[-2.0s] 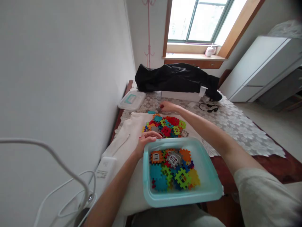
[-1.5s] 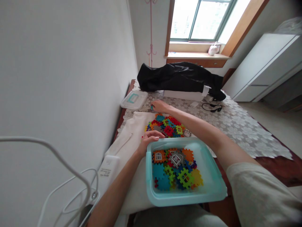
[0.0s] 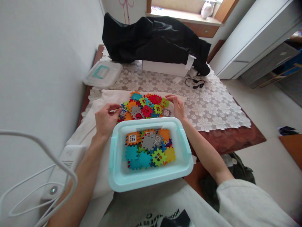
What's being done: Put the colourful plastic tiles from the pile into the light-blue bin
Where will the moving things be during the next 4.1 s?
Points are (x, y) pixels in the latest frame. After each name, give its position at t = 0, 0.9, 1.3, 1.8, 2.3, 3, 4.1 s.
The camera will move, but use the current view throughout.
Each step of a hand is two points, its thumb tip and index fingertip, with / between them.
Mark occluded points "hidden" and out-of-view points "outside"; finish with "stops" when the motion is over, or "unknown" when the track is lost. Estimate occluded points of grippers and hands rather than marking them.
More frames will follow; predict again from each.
grey tile with white window: (117, 112) (133, 162) stops
blue window tile: (123, 108) (123, 108) (124, 108) (130, 114) hidden hidden hidden
solid grey tile: (135, 111) (135, 111) (135, 111) (135, 111) (135, 111) (130, 116) (126, 126)
lime green tile: hidden hidden hidden hidden hidden (139, 118) (136, 132)
left hand: (121, 109)/(120, 106) (126, 111)/(124, 107) (120, 109)/(121, 108) (124, 109)/(121, 111) (131, 117)/(130, 110) (128, 118)/(124, 115) (123, 123)/(125, 121)
right hand: (175, 96)/(165, 101) (173, 96)/(165, 102) (172, 96)/(165, 102) (171, 97)/(164, 102) (158, 104)/(157, 103) (158, 105)/(157, 100) (157, 107)/(156, 102)

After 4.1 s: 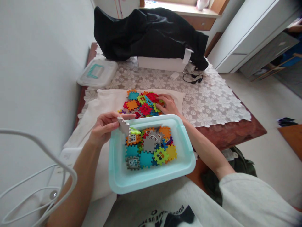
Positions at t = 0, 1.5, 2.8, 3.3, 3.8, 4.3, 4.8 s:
solid grey tile: (124, 125) (131, 147) stops
lime green window tile: (161, 102) (168, 100) (170, 149) stops
solid orange tile: hidden (121, 118) (96, 116) (137, 161) stops
solid red tile: (152, 97) (152, 97) (152, 97) (156, 101) (172, 120) (166, 135) (166, 135)
lime green window tile: hidden hidden (118, 117) (118, 117) (119, 117) (136, 135) (136, 135)
grey tile with white window: hidden hidden (129, 117) (129, 117) (129, 117) (125, 117) (122, 116)
left hand: (120, 123)/(122, 121) (121, 112)/(122, 111) (87, 107)/(83, 104) (118, 109)/(121, 112) (126, 116)/(123, 112) (121, 115)/(119, 116) (122, 116)/(118, 113)
right hand: (156, 105)/(155, 99) (172, 94)/(171, 97) (157, 107)/(155, 104) (158, 103)/(158, 104) (173, 109)/(170, 112) (164, 101)/(159, 104) (155, 109)/(154, 101)

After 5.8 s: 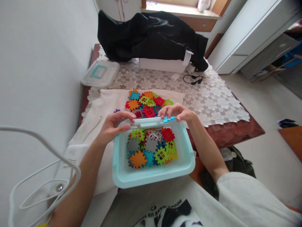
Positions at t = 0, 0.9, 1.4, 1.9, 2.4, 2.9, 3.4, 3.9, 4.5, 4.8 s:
grey tile with white window: (134, 125) (134, 132) stops
light-blue window tile: (169, 119) (170, 138) stops
red window tile: (159, 101) (160, 102) (169, 99) (162, 132) stops
red window tile: hidden hidden hidden hidden (161, 108) (166, 106) (170, 152) stops
blue window tile: hidden hidden hidden hidden hidden hidden hidden (159, 106) (164, 128) (165, 125)
right hand: (179, 123)/(169, 120) (158, 108)/(156, 101) (167, 98)/(165, 96) (157, 107)/(156, 100) (157, 112)/(156, 110) (167, 108)/(166, 108) (156, 107)/(155, 101) (155, 108)/(157, 104) (170, 100)/(160, 104) (155, 111)/(152, 109)

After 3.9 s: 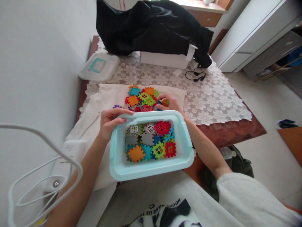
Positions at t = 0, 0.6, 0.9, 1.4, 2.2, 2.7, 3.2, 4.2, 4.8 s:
blue window tile: (160, 103) (164, 125) (166, 122) stops
red window tile: hidden hidden hidden (155, 106) (158, 142) stops
red window tile: hidden hidden hidden hidden hidden hidden (163, 106) (168, 99) (172, 149)
right hand: (155, 105)/(158, 101) (172, 96)/(161, 100) (155, 107)/(153, 105) (156, 107)/(153, 100) (167, 98)/(160, 104) (158, 105)/(157, 105) (156, 107)/(160, 109) (171, 98)/(169, 101) (153, 111)/(151, 106)

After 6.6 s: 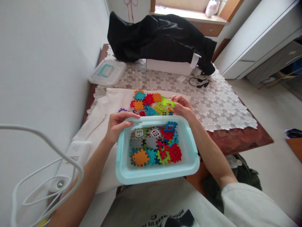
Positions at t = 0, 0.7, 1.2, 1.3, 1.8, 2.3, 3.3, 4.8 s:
lime green window tile: (168, 103) (168, 137) stops
lime green window tile: (160, 108) (163, 111) (173, 110) (169, 127) (143, 158) stops
lime green window tile: hidden hidden (168, 113) (168, 113) (167, 110) (177, 105) (166, 155) (166, 155)
lime green arched-window tile: hidden hidden hidden hidden hidden hidden (177, 100) (158, 157)
right hand: (176, 105)/(175, 105) (159, 113)/(157, 110) (184, 114)/(169, 104) (189, 113)/(165, 108) (159, 112)/(158, 112) (183, 99)/(175, 98) (172, 99)/(169, 100) (181, 103)/(180, 103)

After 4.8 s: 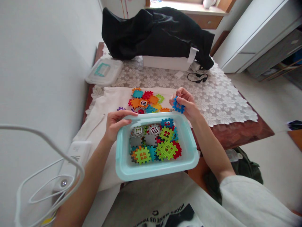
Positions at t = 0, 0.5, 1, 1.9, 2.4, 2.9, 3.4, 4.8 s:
dark blue window tile: (179, 105) (149, 139) stops
light-blue window tile: hidden hidden (158, 109) (167, 130) (159, 140) stops
solid orange tile: (153, 100) (153, 100) (153, 100) (153, 100) (159, 103) (164, 100) (166, 98) (151, 134)
right hand: (178, 99)/(178, 99) (155, 112)/(154, 109) (159, 109)/(156, 107) (176, 108)/(167, 111) (160, 107)/(161, 104) (163, 104)/(164, 101) (169, 101)/(165, 99) (170, 101)/(160, 101)

